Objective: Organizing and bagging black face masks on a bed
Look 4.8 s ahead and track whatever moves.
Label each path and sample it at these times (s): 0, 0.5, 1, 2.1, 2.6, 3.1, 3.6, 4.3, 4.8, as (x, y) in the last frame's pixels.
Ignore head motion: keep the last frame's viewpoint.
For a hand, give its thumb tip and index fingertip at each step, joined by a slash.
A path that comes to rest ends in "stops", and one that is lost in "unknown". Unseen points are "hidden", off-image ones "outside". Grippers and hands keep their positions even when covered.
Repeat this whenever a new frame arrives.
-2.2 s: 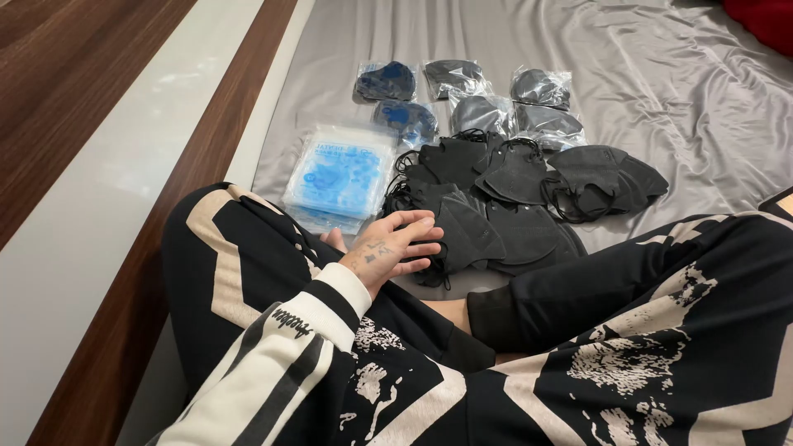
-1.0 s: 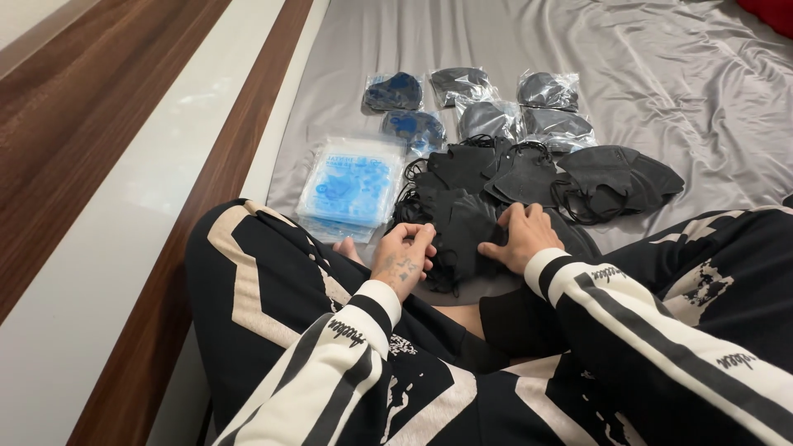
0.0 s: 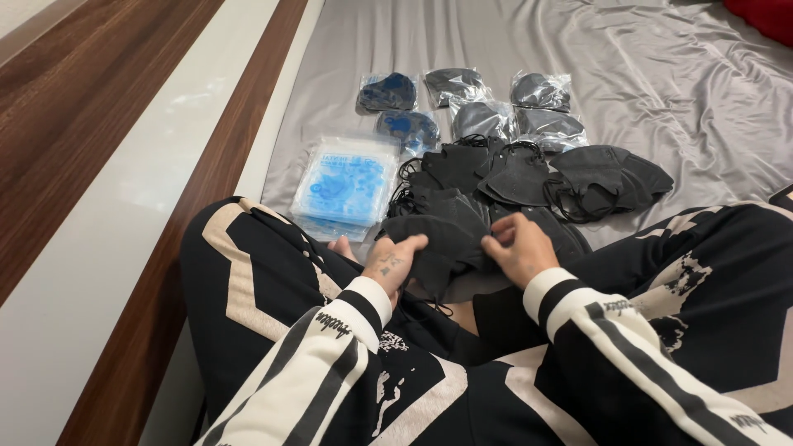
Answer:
stack of black face masks: (429, 248) (431, 243) (420, 230) (431, 248) (443, 243) (428, 243) (424, 239) (418, 237) (404, 232)
black face mask: (461, 225) (471, 224) (522, 217) (443, 244) hidden hidden hidden hidden hidden
black face mask: hidden hidden hidden hidden hidden (463, 219) (465, 218) (500, 195) (439, 254)
left hand: (439, 229)/(411, 235) (440, 223)/(405, 229) (418, 211)/(396, 224) (420, 201)/(424, 210) (404, 195)/(421, 199) (424, 222)/(404, 236) (420, 218)/(393, 233) (412, 215)/(390, 233) (422, 211)/(402, 229)
right hand: (484, 243)/(494, 232) (477, 249)/(499, 226) (548, 201)/(547, 194) (468, 222)/(464, 220) (470, 218)/(462, 225) (482, 233)/(486, 230) (463, 243)/(489, 230) (531, 189)/(537, 181) (455, 231)/(449, 222)

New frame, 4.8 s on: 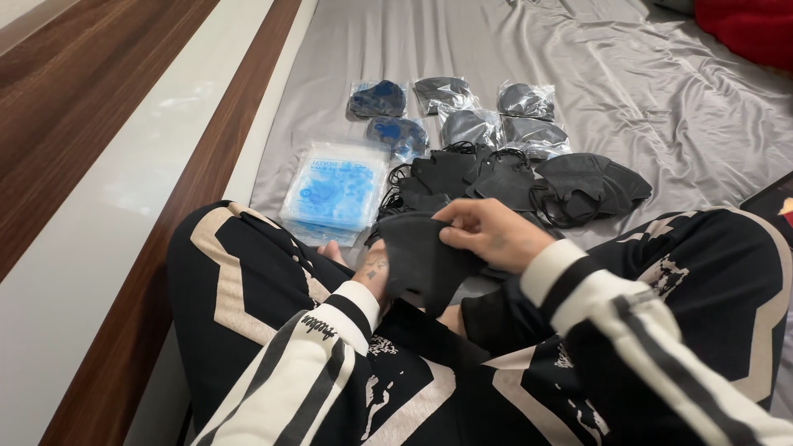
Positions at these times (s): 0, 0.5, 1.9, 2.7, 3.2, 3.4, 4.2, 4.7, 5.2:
stack of black face masks: (394, 235) (426, 253) (417, 247) (409, 241) (407, 238) (400, 236) (413, 253) (427, 251) (433, 251)
black face mask: hidden hidden hidden (448, 221) (463, 213) (492, 201) (434, 246) (434, 248) hidden
left hand: (411, 215)/(391, 233) (419, 207)/(403, 232) (404, 225)/(388, 238) (398, 219)/(373, 236) (395, 216)/(372, 234) (390, 217)/(370, 235) (386, 200)/(402, 228) (419, 209)/(407, 231) (392, 198)/(418, 195)
right hand: (443, 235)/(437, 226) (450, 230)/(458, 219) (457, 231)/(456, 232) (453, 240)/(474, 227) (493, 208)/(496, 199) (526, 197)/(525, 190) (453, 229)/(455, 215) (455, 223)/(455, 220) (455, 224)/(448, 235)

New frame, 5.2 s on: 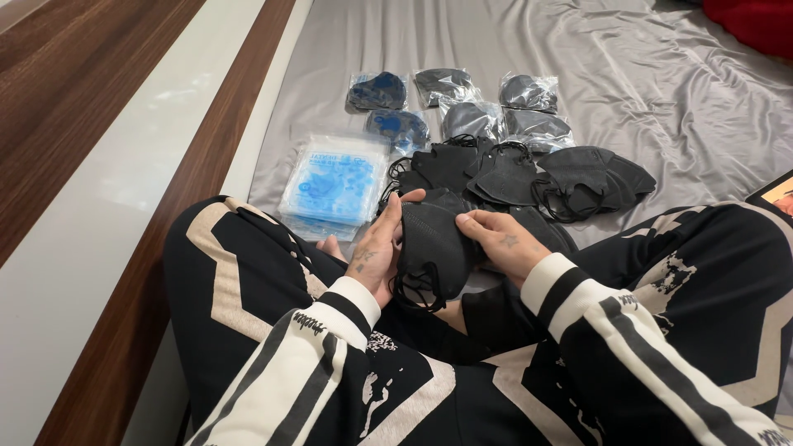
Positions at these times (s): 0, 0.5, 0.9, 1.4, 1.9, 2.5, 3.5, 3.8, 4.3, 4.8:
stack of black face masks: (435, 247) (430, 244) (418, 237) (418, 236) (418, 235) (406, 232) (423, 251) (430, 248) (438, 241) (438, 243)
black face mask: hidden hidden (453, 213) (453, 212) (452, 212) (493, 190) (440, 244) (439, 244) hidden hidden
left hand: (394, 193)/(420, 190) (419, 225)/(402, 232) (404, 222)/(382, 234) (405, 223)/(383, 234) (403, 222)/(383, 233) (390, 219)/(373, 233) (410, 210)/(395, 225) (425, 196)/(410, 218) (392, 191)/(414, 187) (398, 189)/(429, 194)
right hand: (458, 219)/(450, 230) (455, 223)/(456, 228) (458, 235)/(483, 224) (453, 243)/(482, 220) (458, 242)/(483, 225) (530, 178)/(527, 171) (459, 218)/(462, 212) (458, 217)/(462, 209) (462, 211)/(456, 215) (457, 212)/(455, 217)

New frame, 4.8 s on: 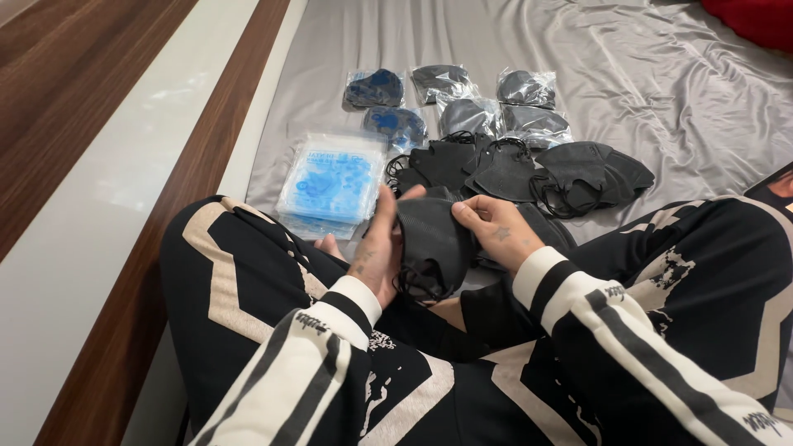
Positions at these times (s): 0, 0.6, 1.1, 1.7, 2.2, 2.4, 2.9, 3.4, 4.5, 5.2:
stack of black face masks: (434, 240) (407, 232) (407, 229) (404, 226) (403, 241) (409, 244) (424, 247) (430, 244) (408, 230) (403, 222)
black face mask: hidden hidden (446, 205) (498, 202) (433, 244) (435, 244) (432, 243) hidden hidden hidden
black face mask: hidden hidden hidden hidden hidden hidden hidden hidden (448, 211) (492, 170)
left hand: (392, 186)/(424, 191) (389, 214)/(374, 234) (390, 215)/(372, 235) (390, 210)/(370, 228) (421, 228)/(413, 229) (421, 225)/(411, 225) (411, 197)/(402, 229) (385, 188)/(411, 188) (391, 214)/(373, 236) (382, 213)/(365, 232)
right hand: (453, 209)/(450, 214) (447, 223)/(464, 224) (452, 224)/(472, 220) (528, 182)/(525, 180) (451, 217)/(454, 207) (453, 218)/(457, 209) (458, 215)/(458, 213) (458, 218)/(453, 229) (436, 228)/(478, 223) (529, 168)/(529, 159)

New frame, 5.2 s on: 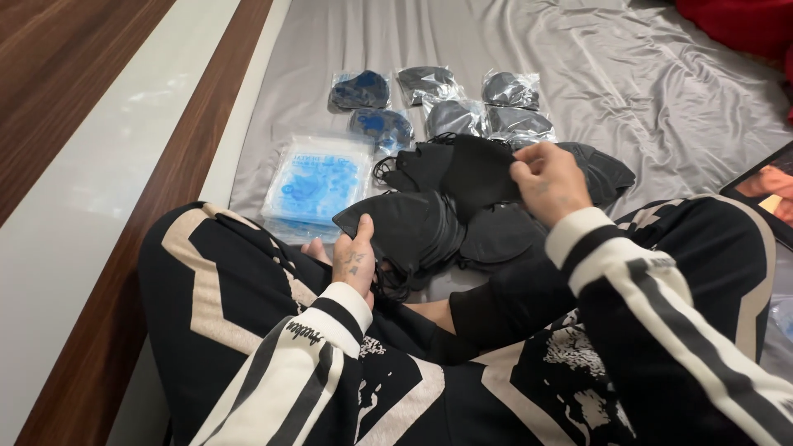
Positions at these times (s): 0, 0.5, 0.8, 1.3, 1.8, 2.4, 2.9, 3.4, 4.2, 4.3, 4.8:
stack of black face masks: (390, 225) (385, 240) (394, 244) (411, 248) (416, 244) (408, 242) (406, 241) (403, 237) (383, 228) stops
black face mask: (477, 173) (413, 246) (419, 239) (421, 243) hidden hidden hidden hidden hidden hidden hidden
black face mask: hidden hidden (488, 172) (488, 172) (488, 172) (488, 172) (489, 173) (489, 134) (484, 190) (482, 188) (456, 218)
left hand: (369, 217)/(352, 236) (411, 206)/(403, 225) (404, 232)/(400, 233) (406, 202)/(396, 230) (366, 190)/(397, 184) (383, 225)/(371, 238) (380, 223)/(369, 238) (376, 222)/(363, 239) (357, 220)/(349, 239) stops
right hand: (514, 171)/(514, 162) (433, 222)/(431, 215) (440, 216)/(445, 205) (442, 219)/(448, 210) (439, 217)/(438, 234) (447, 212)/(452, 214) (450, 210)/(464, 194) (501, 130)/(502, 121) (515, 174)/(514, 159) (513, 177)/(512, 164) (480, 200)/(483, 195)

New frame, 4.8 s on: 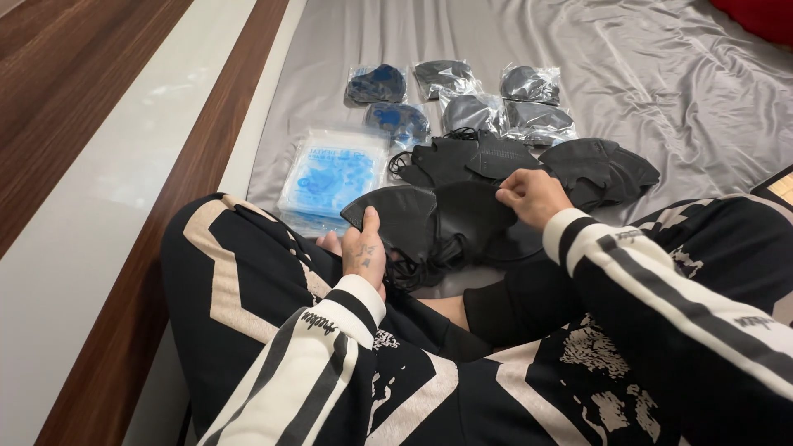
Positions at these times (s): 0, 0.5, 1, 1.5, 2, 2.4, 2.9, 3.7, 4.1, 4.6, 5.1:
stack of black face masks: (396, 221) (399, 219) (409, 235) (431, 241) (433, 239) (433, 240) (425, 233) (429, 231) (418, 226) (413, 240) (435, 245)
black face mask: (473, 213) (504, 207) (436, 234) (439, 236) hidden hidden hidden hidden hidden hidden hidden
black face mask: hidden hidden hidden hidden hidden hidden (479, 222) (483, 226) (492, 224) (435, 242) (443, 241)
left hand: (371, 211)/(361, 231) (377, 209)/(366, 227) (416, 216)/(413, 221) (412, 183)/(386, 222) (374, 189)/(414, 182) (421, 201)/(387, 226) (401, 216)/(383, 233) (408, 213)/(386, 233) (389, 208)/(376, 226) (418, 218)/(403, 229) (390, 197)/(355, 233)
right hand: (498, 195)/(501, 191) (523, 168)/(521, 167) (464, 210)/(466, 203) (466, 211)/(472, 205) (463, 211)/(457, 224) (458, 205)/(454, 218) (486, 233)/(504, 211) (500, 213)/(504, 205) (530, 203)/(530, 197) (471, 222)/(469, 210) (476, 218)/(480, 210)

